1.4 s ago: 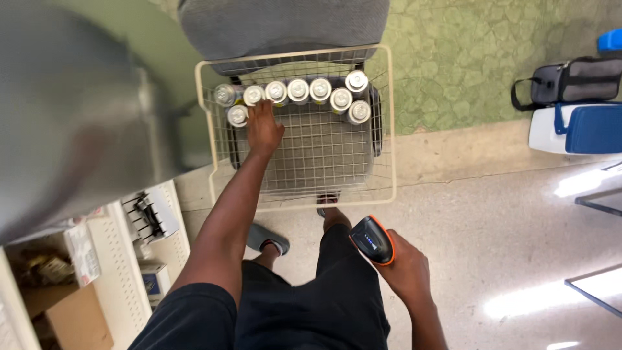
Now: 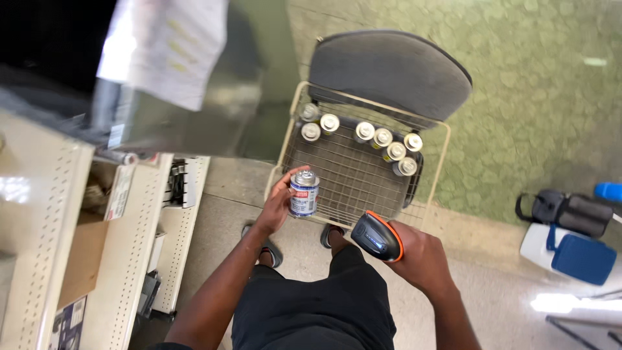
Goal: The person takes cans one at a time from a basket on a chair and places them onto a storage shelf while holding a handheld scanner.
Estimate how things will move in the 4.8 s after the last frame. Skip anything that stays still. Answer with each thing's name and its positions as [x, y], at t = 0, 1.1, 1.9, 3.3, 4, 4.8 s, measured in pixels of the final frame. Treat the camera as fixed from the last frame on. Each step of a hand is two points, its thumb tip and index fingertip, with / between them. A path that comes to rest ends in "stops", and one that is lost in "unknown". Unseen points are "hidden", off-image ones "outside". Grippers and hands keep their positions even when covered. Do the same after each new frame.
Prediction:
black and orange handheld scanner: [377, 237] [252, 274] [165, 292] [188, 288] [274, 291] [375, 252]
blue-labelled metal can: [304, 192] [171, 243] outside hidden hidden hidden
left hand: [297, 188]/[307, 169] [164, 249]/[165, 215] outside unknown
right hand: [382, 250]/[391, 244] [263, 288]/[266, 273] [178, 303]/[166, 283] [191, 308]/[199, 282] [284, 304]/[287, 294] [381, 264]/[386, 263]

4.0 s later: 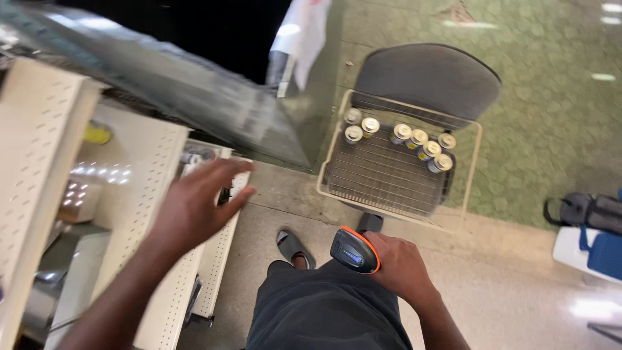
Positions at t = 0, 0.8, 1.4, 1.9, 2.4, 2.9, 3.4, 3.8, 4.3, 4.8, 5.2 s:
black and orange handheld scanner: [355, 251] [432, 230] [434, 231] [439, 215] [436, 198] [402, 213] [344, 217] [277, 220] [265, 221] [258, 229] [261, 226]
blue-labelled metal can: [353, 134] [353, 134] [350, 135] [359, 145] [348, 156] [318, 165] [195, 196] outside outside outside outside
left hand: [253, 193]/[253, 169] [356, 153]/[339, 145] [355, 138]/[335, 137] [353, 156]/[350, 149] [337, 165]/[346, 160] [309, 171]/[321, 162] [214, 214]/[202, 174] [48, 225]/outside outside outside outside
right hand: [364, 262]/[367, 253] [438, 240]/[443, 238] [438, 241]/[440, 235] [440, 224]/[446, 219] [449, 204]/[450, 200] [420, 215]/[420, 211] [355, 231]/[352, 211] [294, 226]/[276, 213] [279, 229]/[264, 212] [270, 236]/[260, 224] [269, 239]/[257, 219]

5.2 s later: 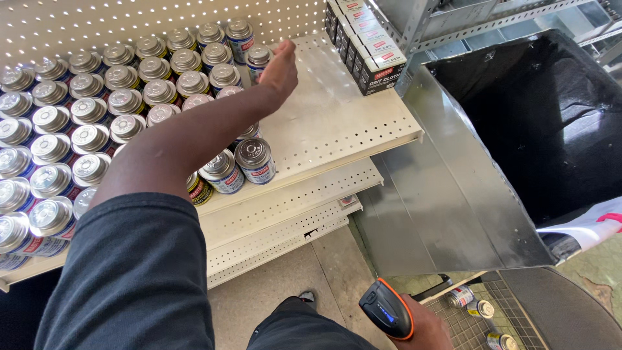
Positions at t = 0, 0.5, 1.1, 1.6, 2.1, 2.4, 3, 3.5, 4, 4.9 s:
black and orange handheld scanner: [387, 309] [386, 311] [403, 346] outside outside outside outside outside outside outside
blue-labelled metal can: [259, 62] [245, 52] [247, 60] stops
blue-labelled metal can: [460, 297] [460, 297] [460, 297] [460, 297] [460, 297] [457, 291] [449, 319] [439, 327] [459, 329] [426, 292]
left hand: [263, 84]/[268, 74] [258, 76]/[256, 71] [323, 116]/[330, 105] [425, 310]/[434, 307] [444, 321]/[445, 300] [451, 307]/[452, 283] [436, 322]/[449, 310] [437, 337]/[442, 316] [460, 330]/[459, 310] [432, 297]/[430, 275]
right hand: [387, 327]/[387, 301] [384, 326]/[389, 308] outside outside outside outside outside outside outside outside

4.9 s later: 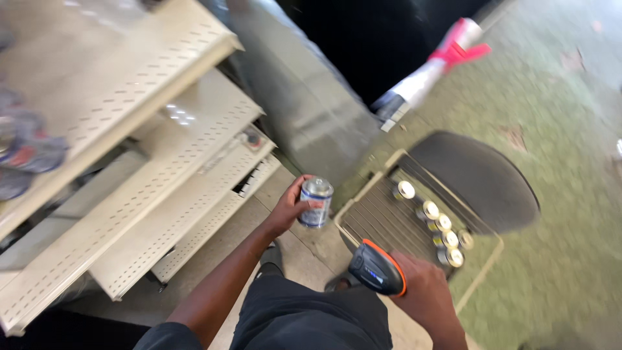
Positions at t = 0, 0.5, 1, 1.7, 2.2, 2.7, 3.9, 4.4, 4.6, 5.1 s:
black and orange handheld scanner: [377, 268] [320, 254] [297, 253] [312, 257] [349, 283] [431, 329] [431, 313] [437, 306] [436, 306] [438, 298]
blue-labelled metal can: [314, 202] [153, 148] [44, 50] [22, 41] hidden hidden hidden hidden hidden hidden
blue-labelled metal can: [403, 191] [403, 191] [403, 191] [403, 191] [403, 191] [403, 191] [403, 197] [398, 223] stops
left hand: [319, 205]/[318, 185] [178, 169]/[160, 124] [49, 56]/[21, 26] [24, 48]/outside [204, 124]/[215, 104] [381, 227]/[382, 224] [401, 198]/[399, 190] [393, 217]/[398, 219] stops
right hand: [391, 282]/[394, 276] [335, 271]/[334, 255] [310, 264]/[298, 240] [326, 275]/[320, 252] [349, 297]/[359, 292] [428, 342]/[436, 342] [432, 323]/[435, 315] [439, 317]/[446, 315] [441, 319]/[447, 316] [440, 310]/[449, 308]

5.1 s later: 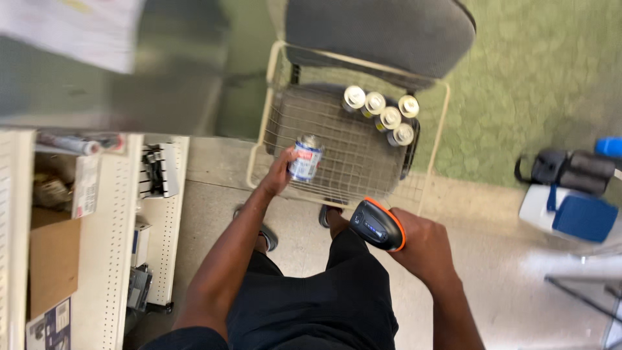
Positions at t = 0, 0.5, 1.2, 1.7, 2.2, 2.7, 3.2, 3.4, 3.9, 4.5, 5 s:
black and orange handheld scanner: [378, 225] [301, 241] [139, 274] [91, 283] [100, 280] [160, 270] [298, 240] [362, 246] [410, 234] [402, 227] [404, 212]
blue-labelled metal can: [305, 159] [176, 219] outside outside outside hidden hidden hidden hidden hidden hidden
blue-labelled metal can: [353, 99] [353, 99] [353, 99] [353, 99] [353, 99] [353, 99] [353, 99] [353, 99] [353, 99] [361, 96] [352, 122]
left hand: [298, 154]/[309, 153] [186, 221]/[185, 184] outside outside outside outside [86, 215]/[64, 200] [261, 178]/[264, 159] [342, 141]/[341, 130] [363, 107]/[353, 90] [347, 127]/[347, 120]
right hand: [385, 238]/[393, 231] [308, 255]/[317, 240] [154, 296]/[137, 262] [112, 300]/[98, 277] [117, 300]/[109, 274] [174, 296]/[167, 265] [293, 270]/[316, 242] [346, 267]/[368, 250] [397, 244]/[414, 239] [399, 234]/[406, 229] [404, 225]/[414, 217]

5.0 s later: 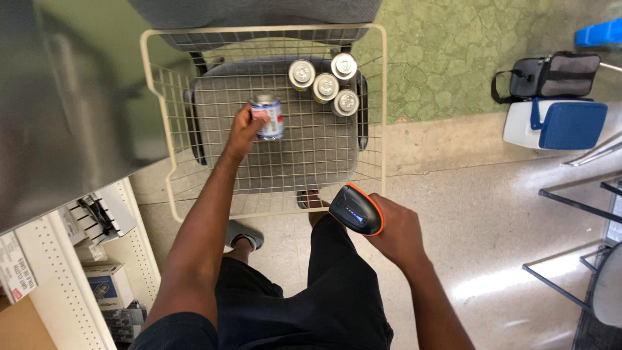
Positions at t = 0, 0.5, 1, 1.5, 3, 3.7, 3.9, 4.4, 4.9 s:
black and orange handheld scanner: [356, 210] [342, 218] [308, 250] [180, 322] outside [270, 303] [332, 277] [364, 233] [360, 226]
blue-labelled metal can: [267, 117] [260, 141] [209, 189] outside outside hidden hidden hidden hidden
left hand: [269, 119]/[267, 109] [266, 143]/[265, 127] [221, 186]/[214, 154] outside outside [184, 266]/[192, 242] [252, 199]/[257, 176] [301, 116]/[283, 94] [308, 82]/[288, 64]
right hand: [358, 225]/[368, 214] [362, 225]/[362, 223] [327, 258]/[327, 253] [202, 330]/[202, 317] outside [275, 331]/[290, 308] [323, 304]/[341, 284] [368, 246]/[373, 237] [363, 239]/[370, 231]

